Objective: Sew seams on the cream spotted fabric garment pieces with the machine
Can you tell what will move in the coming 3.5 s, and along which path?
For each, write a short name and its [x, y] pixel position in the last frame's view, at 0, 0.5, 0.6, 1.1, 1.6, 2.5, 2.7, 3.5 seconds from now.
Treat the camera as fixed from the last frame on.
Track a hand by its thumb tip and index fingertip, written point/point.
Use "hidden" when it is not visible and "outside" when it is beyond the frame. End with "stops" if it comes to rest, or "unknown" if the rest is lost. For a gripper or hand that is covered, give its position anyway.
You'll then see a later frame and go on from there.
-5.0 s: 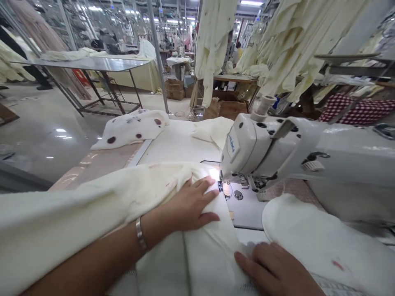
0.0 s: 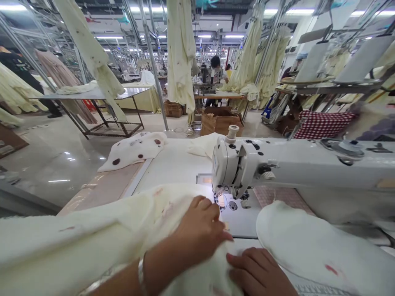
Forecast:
cream spotted garment: [139, 229] [142, 239] [142, 239] [144, 235] [142, 231] [122, 208] [113, 236] [89, 259]
left hand: [232, 239]/[226, 228] [232, 284]/[231, 260] [230, 292]/[229, 260] [236, 279]/[231, 251] [237, 286]/[231, 254] [211, 207]/[209, 196] [221, 286]/[227, 269] [216, 215]/[205, 227]
right hand: [238, 278]/[233, 276] [243, 284]/[231, 280] [246, 279]/[230, 274] [245, 284]/[234, 283] [243, 278]/[232, 274] [223, 216]/[214, 213] [225, 253]/[211, 244] [232, 294]/[222, 291]

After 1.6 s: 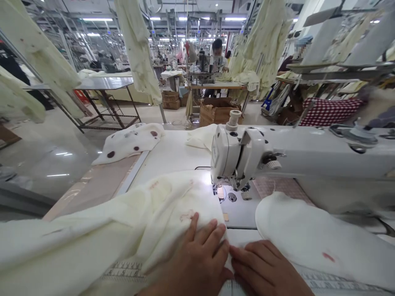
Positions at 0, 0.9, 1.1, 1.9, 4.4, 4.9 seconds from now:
cream spotted garment: [139, 224] [117, 201] [109, 229] [83, 253] [75, 267] [64, 275]
left hand: [235, 275]/[230, 244] [209, 199]/[207, 188] [219, 274]/[226, 257] [215, 207]/[203, 219] [203, 247]/[198, 228] [199, 252]/[198, 227]
right hand: [242, 267]/[231, 263] [222, 207]/[213, 205] [224, 244]/[209, 236] [230, 282]/[221, 279] unknown

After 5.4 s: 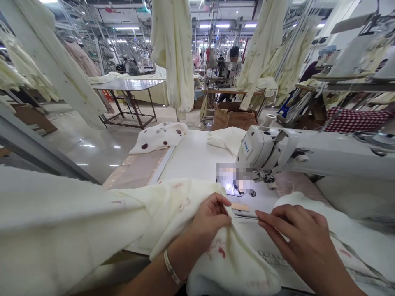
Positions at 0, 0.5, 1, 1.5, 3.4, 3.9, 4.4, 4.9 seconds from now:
cream spotted garment: [136, 222] [135, 221] [135, 221] [137, 221] [130, 225] [128, 224] [125, 233] [128, 235]
long pointed metal awl: [312, 229] [308, 228] [306, 228] [291, 236] hidden hidden hidden [290, 263]
left hand: [232, 221]/[227, 206] [232, 221]/[228, 206] [233, 222]/[228, 207] [236, 223]/[231, 207] [273, 274]/[274, 269] [219, 204]/[225, 210] [213, 222]/[224, 229] [236, 238]/[229, 240]
right hand: [267, 222]/[258, 213] [264, 221]/[256, 213] [265, 222]/[256, 214] [257, 227]/[252, 221] unknown

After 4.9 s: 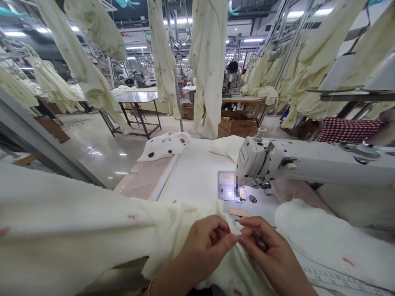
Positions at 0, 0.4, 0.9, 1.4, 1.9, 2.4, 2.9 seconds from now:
long pointed metal awl: [284, 263] [291, 254] [293, 253] [292, 253] [284, 267] [292, 273] [306, 275]
left hand: [234, 239]/[228, 241] [237, 233]/[230, 234] [236, 232]/[229, 234] [236, 232]/[230, 234] [252, 253]/[243, 221] [270, 275]/[257, 264] [260, 259]/[246, 246]
right hand: [240, 233]/[240, 225] [252, 238]/[247, 238] [255, 238]/[247, 235] [253, 239]/[247, 238] [248, 242]/[248, 252] [266, 252]/[260, 257] [267, 253]/[267, 237]

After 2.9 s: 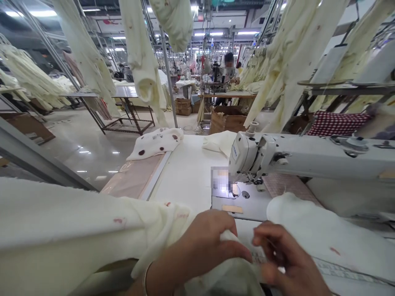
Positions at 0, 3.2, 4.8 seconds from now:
cream spotted garment: [130, 234] [128, 240] [119, 252]
long pointed metal awl: [296, 271] hidden [315, 241]
left hand: [252, 257]/[238, 244] [254, 248]/[248, 220] [201, 262]/[186, 273]
right hand: [258, 250]/[258, 234] [294, 255]/[294, 219] [270, 276]/[263, 242]

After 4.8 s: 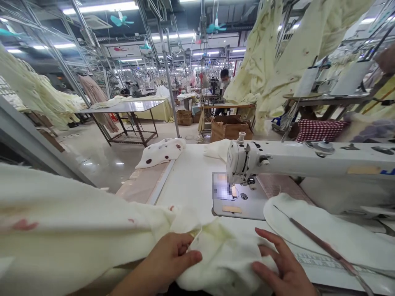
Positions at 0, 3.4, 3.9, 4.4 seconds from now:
cream spotted garment: [139, 237] [165, 214] [170, 205] [169, 202]
left hand: [204, 246]/[192, 258] [238, 225]/[231, 201] [239, 219]/[234, 196] [245, 214]/[238, 207]

